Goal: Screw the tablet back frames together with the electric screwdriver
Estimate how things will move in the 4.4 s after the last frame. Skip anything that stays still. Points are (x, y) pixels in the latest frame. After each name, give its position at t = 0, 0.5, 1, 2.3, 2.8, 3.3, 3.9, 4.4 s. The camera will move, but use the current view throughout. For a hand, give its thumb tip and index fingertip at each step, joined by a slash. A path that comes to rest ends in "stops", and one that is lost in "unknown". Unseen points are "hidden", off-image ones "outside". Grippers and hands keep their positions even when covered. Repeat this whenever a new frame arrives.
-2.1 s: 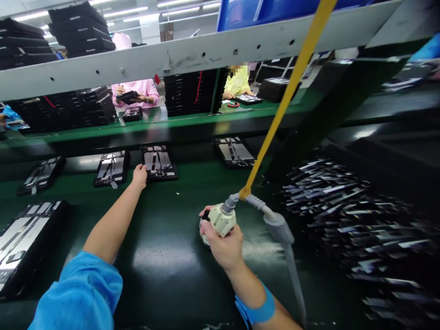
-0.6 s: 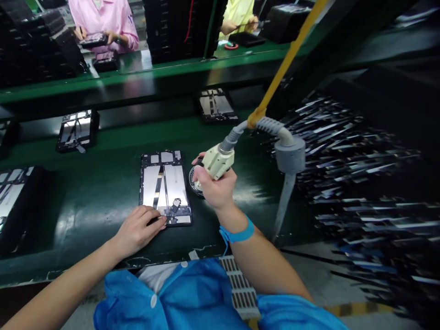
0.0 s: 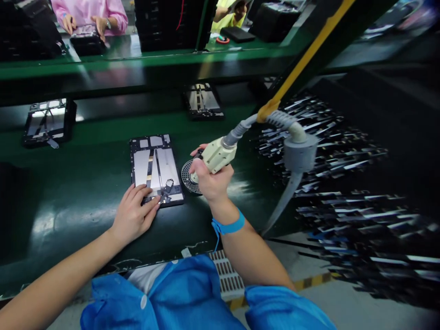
cream electric screwdriver: (217, 156) (210, 160) (209, 158) (201, 164) (206, 155) (206, 156) (157, 177) (160, 180)
open tablet frame: (155, 170) (152, 168) (149, 168) (145, 165) (145, 165) (141, 166) (134, 167) (136, 164)
left hand: (154, 208)/(160, 202) (155, 209)/(164, 201) (155, 202)/(160, 200) (158, 203)/(161, 196) (157, 202)/(161, 199) (158, 202)/(162, 193) (159, 202)/(161, 186) (159, 202)/(159, 186)
right hand: (193, 160)/(197, 153) (189, 163)/(193, 153) (192, 161)/(198, 153) (185, 168)/(190, 156) (190, 157)/(196, 150) (194, 157)/(199, 150) (152, 185)/(157, 170) (150, 187)/(155, 173)

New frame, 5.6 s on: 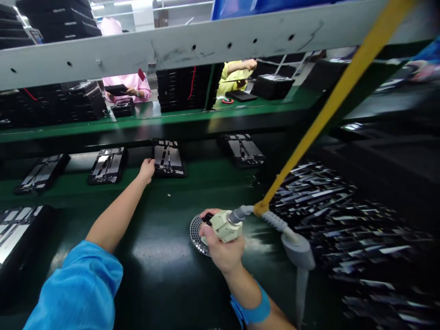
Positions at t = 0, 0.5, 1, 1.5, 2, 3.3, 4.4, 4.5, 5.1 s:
cream electric screwdriver: (224, 225) (221, 220) (219, 222) (196, 197) stops
open tablet frame: hidden (157, 220) (157, 249) (154, 247) (150, 245) stops
small circuit board with cable: hidden hidden hidden (165, 281) (148, 328) (138, 282) (136, 293) (136, 296) (135, 308)
right hand: (202, 224)/(206, 215) (200, 218)/(203, 211) (198, 218)/(200, 210) (178, 250)/(182, 232) (160, 236)/(155, 238) (141, 288)/(137, 308) (141, 293)/(147, 319) (142, 293)/(148, 318) (140, 317)/outside

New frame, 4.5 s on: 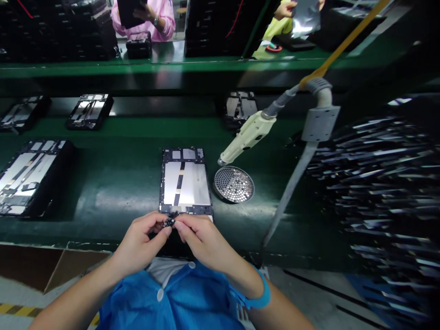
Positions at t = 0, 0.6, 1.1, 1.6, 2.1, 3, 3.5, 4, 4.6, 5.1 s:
cream electric screwdriver: (247, 138) (247, 138) (247, 138) (247, 138) (247, 138) (247, 138) (247, 138) (247, 138) (278, 141) (277, 156)
open tablet frame: (186, 184) (186, 184) (186, 184) (186, 184) (186, 184) (186, 184) (185, 184) (186, 184) (186, 165) (186, 167)
small circuit board with cable: (169, 223) (171, 230) (171, 241) (170, 242) (170, 249) (168, 194) (188, 215) (188, 216) (190, 193) (189, 194)
left hand: (171, 226)/(176, 226) (171, 236)/(174, 235) (168, 244)/(175, 243) (169, 245)/(174, 245) (170, 250)/(175, 249) (157, 202)/(173, 194) (179, 221)/(193, 218) (181, 221)/(191, 216) (182, 198)/(187, 194) (182, 198)/(188, 194)
right hand: (176, 221)/(181, 239) (179, 236)/(176, 246) (181, 245)/(178, 255) (182, 247)/(177, 255) (182, 252)/(175, 254) (208, 208)/(203, 202) (228, 196)/(223, 194) (255, 190)/(250, 189) (241, 143)/(247, 137) (247, 154)/(256, 147)

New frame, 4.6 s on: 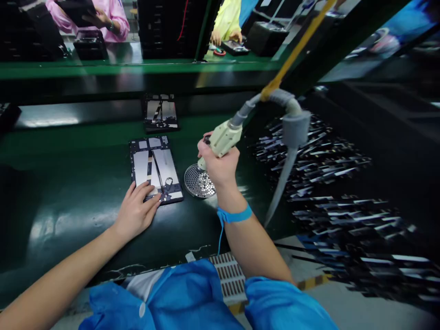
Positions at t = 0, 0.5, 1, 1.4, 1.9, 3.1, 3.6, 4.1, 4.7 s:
cream electric screwdriver: (223, 139) (224, 151) (224, 150) (205, 159) (169, 175) (222, 154) (222, 155) (156, 178) (148, 179)
open tablet frame: (155, 170) (154, 170) (155, 170) (152, 170) (146, 170) (150, 168) (144, 170) (135, 170) (127, 170)
right hand: (198, 142)/(202, 136) (205, 152)/(211, 144) (206, 152)/(212, 144) (192, 160)/(198, 151) (159, 183)/(163, 171) (208, 154)/(213, 150) (211, 152)/(216, 149) (155, 185)/(159, 172) (154, 183)/(159, 173)

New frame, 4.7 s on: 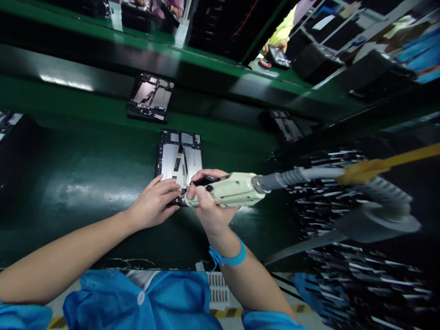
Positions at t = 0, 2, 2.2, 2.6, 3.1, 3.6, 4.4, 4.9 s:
cream electric screwdriver: (229, 191) (234, 184) (235, 181) (241, 172) (245, 167) (247, 168) (247, 169) (261, 174)
open tablet frame: (179, 165) (227, 95) stops
open tablet frame: (151, 96) (136, 94) (131, 95) (128, 121) (183, 193) (220, 211) stops
left hand: (176, 205)/(183, 196) (116, 95)/(113, 98) (109, 90)/(112, 94) (101, 124)/(98, 111) (145, 184)/(138, 166) (168, 208)/(174, 198) (167, 221)/(177, 215) (171, 221)/(174, 217)
right hand: (196, 186)/(204, 176) (216, 182)/(219, 178) (219, 179)/(221, 176) (228, 169)/(224, 165) (229, 164)/(227, 160) (228, 167)/(228, 164) (229, 168)/(229, 166) (238, 169)/(238, 165)

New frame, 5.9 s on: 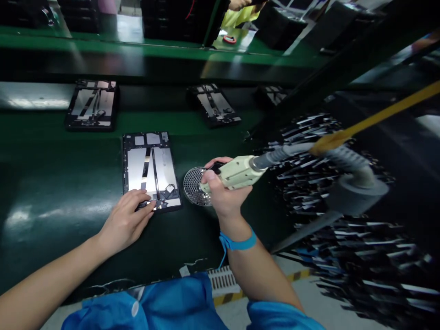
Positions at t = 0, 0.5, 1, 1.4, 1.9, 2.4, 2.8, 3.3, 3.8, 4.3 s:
cream electric screwdriver: (235, 173) (235, 174) (243, 173) (194, 191) (187, 196) (245, 178) (235, 176) (248, 177) (178, 192) (175, 198)
right hand: (207, 169)/(213, 162) (207, 170)/(215, 163) (211, 168)/(219, 162) (161, 192)/(166, 179) (153, 198)/(160, 184) (209, 172)/(219, 165) (209, 170)/(216, 166) (212, 171)/(221, 165) (150, 194)/(155, 181) (143, 199)/(147, 185)

